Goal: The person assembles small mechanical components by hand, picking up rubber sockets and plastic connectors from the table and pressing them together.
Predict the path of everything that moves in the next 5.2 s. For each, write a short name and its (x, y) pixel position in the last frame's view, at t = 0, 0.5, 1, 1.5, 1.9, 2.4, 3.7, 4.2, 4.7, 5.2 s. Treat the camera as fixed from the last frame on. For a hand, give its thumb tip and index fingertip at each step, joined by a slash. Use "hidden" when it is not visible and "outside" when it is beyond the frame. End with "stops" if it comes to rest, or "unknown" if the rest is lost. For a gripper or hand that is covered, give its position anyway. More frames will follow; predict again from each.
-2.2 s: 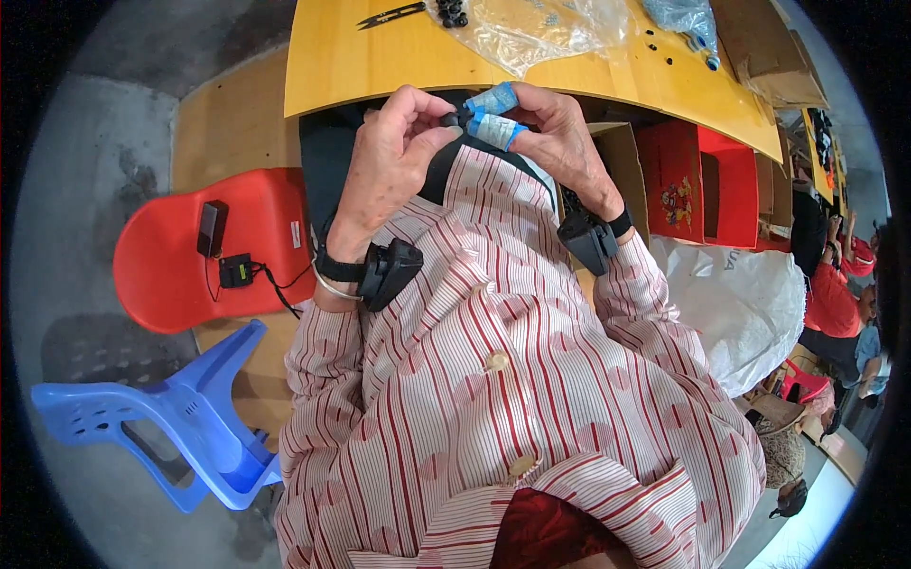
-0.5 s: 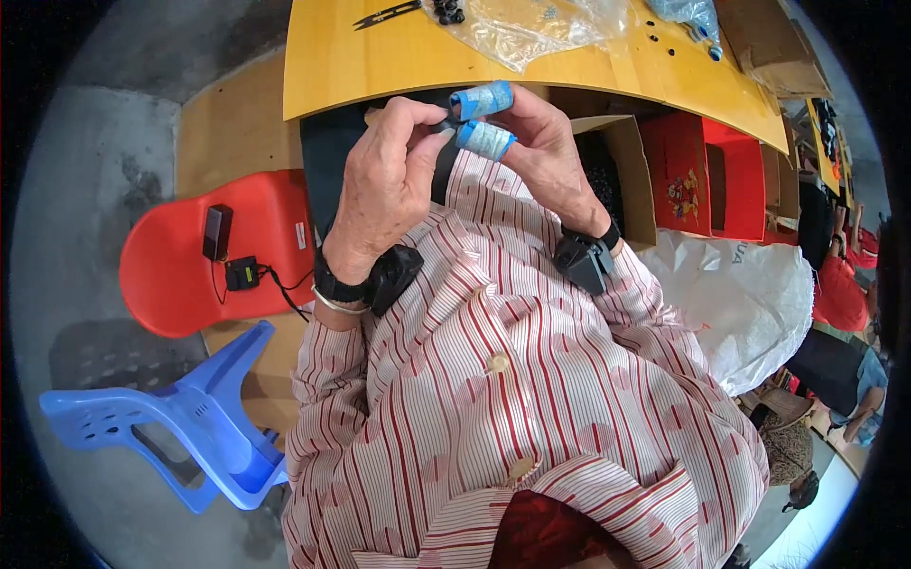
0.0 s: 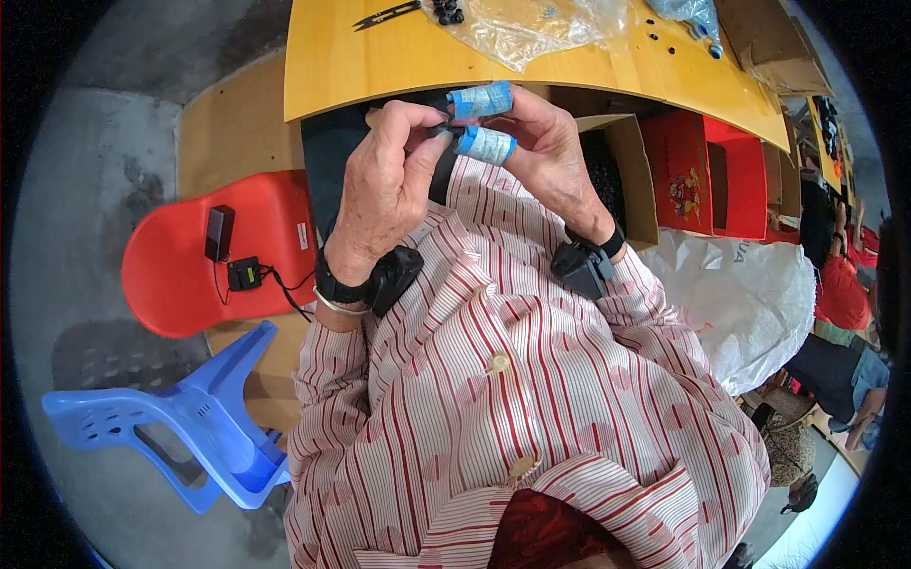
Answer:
black socket and connector assembly: (444, 129) (454, 138) (454, 160) (452, 156) (462, 159) (463, 164) (462, 169) (453, 173) hidden hidden
left hand: (440, 139)/(435, 119) (441, 149)/(441, 128) (438, 167)/(441, 151) (441, 163)/(445, 146) (444, 174)/(453, 145) (447, 191)/(461, 142) (443, 201)/(456, 156) (440, 205)/(454, 155) (442, 197)/(453, 145) (430, 196)/(438, 151)
right hand: (467, 146)/(459, 106) (473, 154)/(471, 104) (476, 173)/(464, 126) (467, 171)/(458, 122) (468, 163)/(460, 117) (474, 167)/(465, 117) (470, 168)/(452, 128) (458, 181)/(445, 136) (445, 173)/(438, 125) (434, 176)/(419, 135)

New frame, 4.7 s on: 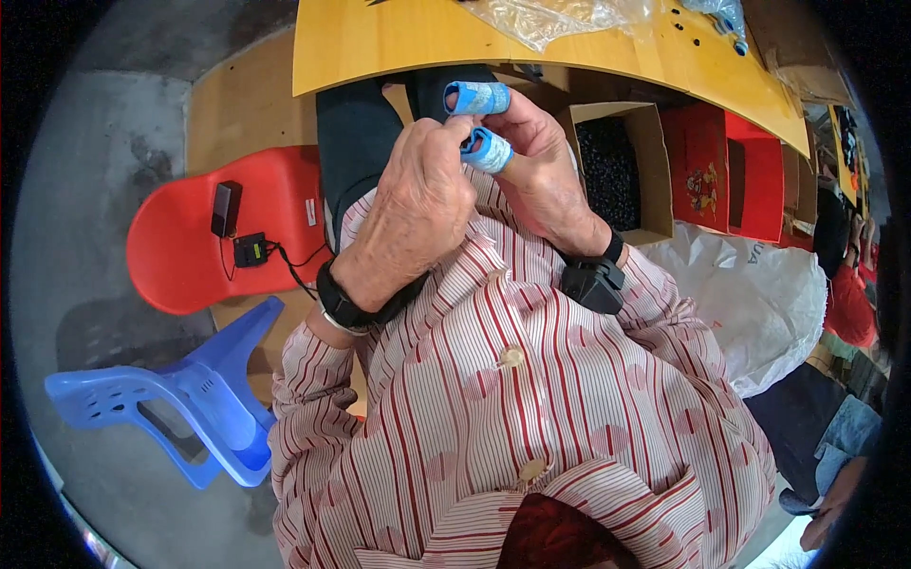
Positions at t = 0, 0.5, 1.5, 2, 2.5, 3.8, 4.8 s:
black socket and connector assembly: hidden hidden (457, 180) (442, 165) (454, 162) (463, 152) (473, 159)
left hand: (457, 172)/(472, 117) (445, 170)/(455, 123) (437, 178)/(456, 170) (439, 188)/(434, 114) (481, 226)/(453, 116) (425, 164)/(437, 116) (459, 180)/(480, 144)
right hand: (462, 147)/(457, 96) (450, 149)/(436, 106) (450, 213)/(454, 164) (441, 205)/(453, 158) (453, 199)/(459, 150) (460, 193)/(459, 131) (506, 184)/(450, 157)

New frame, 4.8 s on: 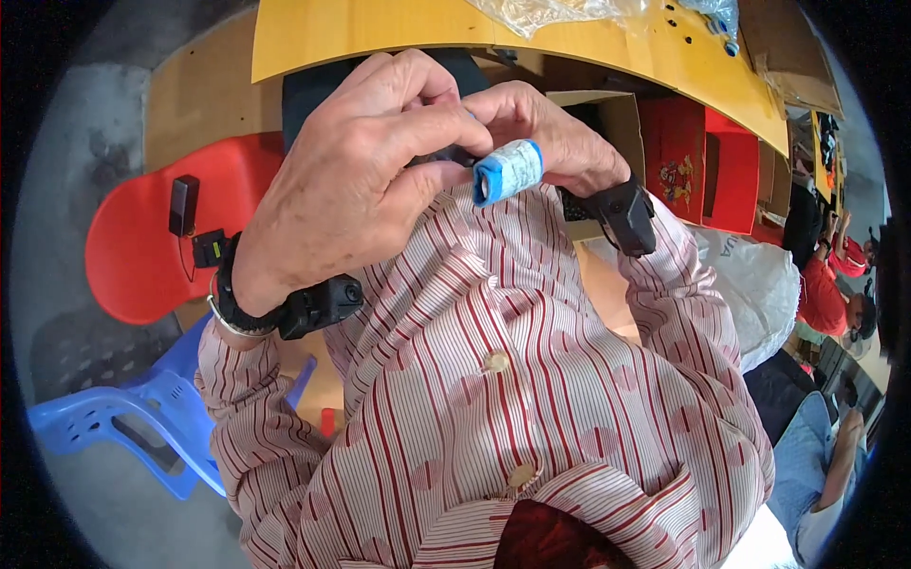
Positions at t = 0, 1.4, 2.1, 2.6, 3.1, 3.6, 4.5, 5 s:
left hand: (442, 177)/(469, 139) (423, 136)/(430, 111) (463, 223)/(446, 115) (462, 212)/(451, 121) (459, 220)/(440, 127) (420, 171)/(452, 130) (496, 63)/(521, 46) (502, 62)/(524, 50)
right hand: (495, 182)/(431, 150) (451, 121)/(424, 145) (444, 202)/(453, 151) (441, 204)/(469, 160) (442, 204)/(462, 160) (448, 168)/(460, 162) (524, 67)/(513, 77) (542, 72)/(550, 87)

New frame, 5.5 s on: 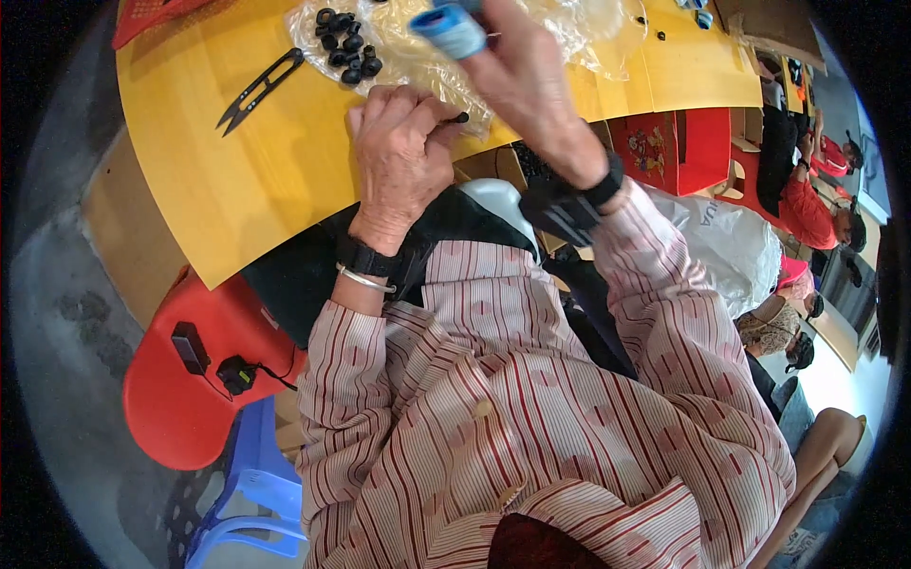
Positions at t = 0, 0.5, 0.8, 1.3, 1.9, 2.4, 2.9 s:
left hand: (446, 128)/(451, 114) (451, 137)/(449, 117) (456, 141)/(451, 117) (453, 144)/(451, 112) (469, 145)/(465, 107) (471, 140)/(465, 103) (466, 141)/(464, 99)
right hand: (442, 28)/(450, 10) (403, 45)/(402, 23) (402, 58)/(415, 52) (409, 66)/(421, 60) (418, 65)/(429, 57) (429, 76)/(410, 33) (412, 86)/(399, 43)

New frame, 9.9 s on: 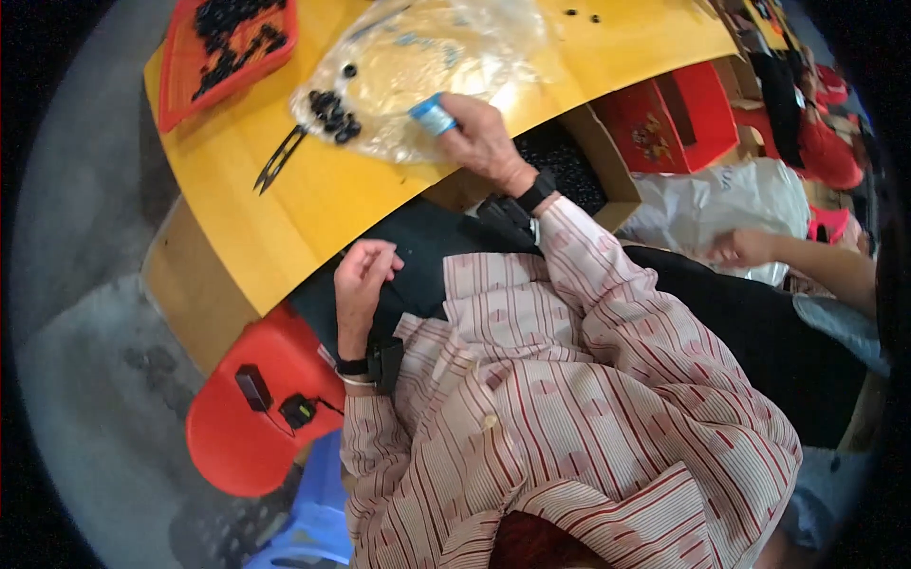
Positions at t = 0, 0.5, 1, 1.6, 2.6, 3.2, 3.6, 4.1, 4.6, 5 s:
small black plastic connector: hidden hidden hidden (358, 106) (382, 138) stops
small black rounded connector: hidden hidden hidden hidden hidden (355, 130) (352, 153) (371, 175) stops
left hand: (387, 251)/(392, 251) (345, 167)/(344, 168) (363, 120)/(339, 122) (360, 117)/(349, 117) (393, 144)/(381, 144) (357, 142)/(349, 123) (358, 160)/(349, 147) (376, 182)/(365, 172) stops
right hand: (427, 124)/(437, 121) (436, 120)/(444, 120) (429, 126)/(443, 124) (431, 129)/(441, 124) (435, 123)/(440, 118) (436, 122)/(437, 120) (460, 79)/(443, 50) (462, 57)/(442, 43) (461, 72)/(438, 54) (458, 80)/(439, 60)

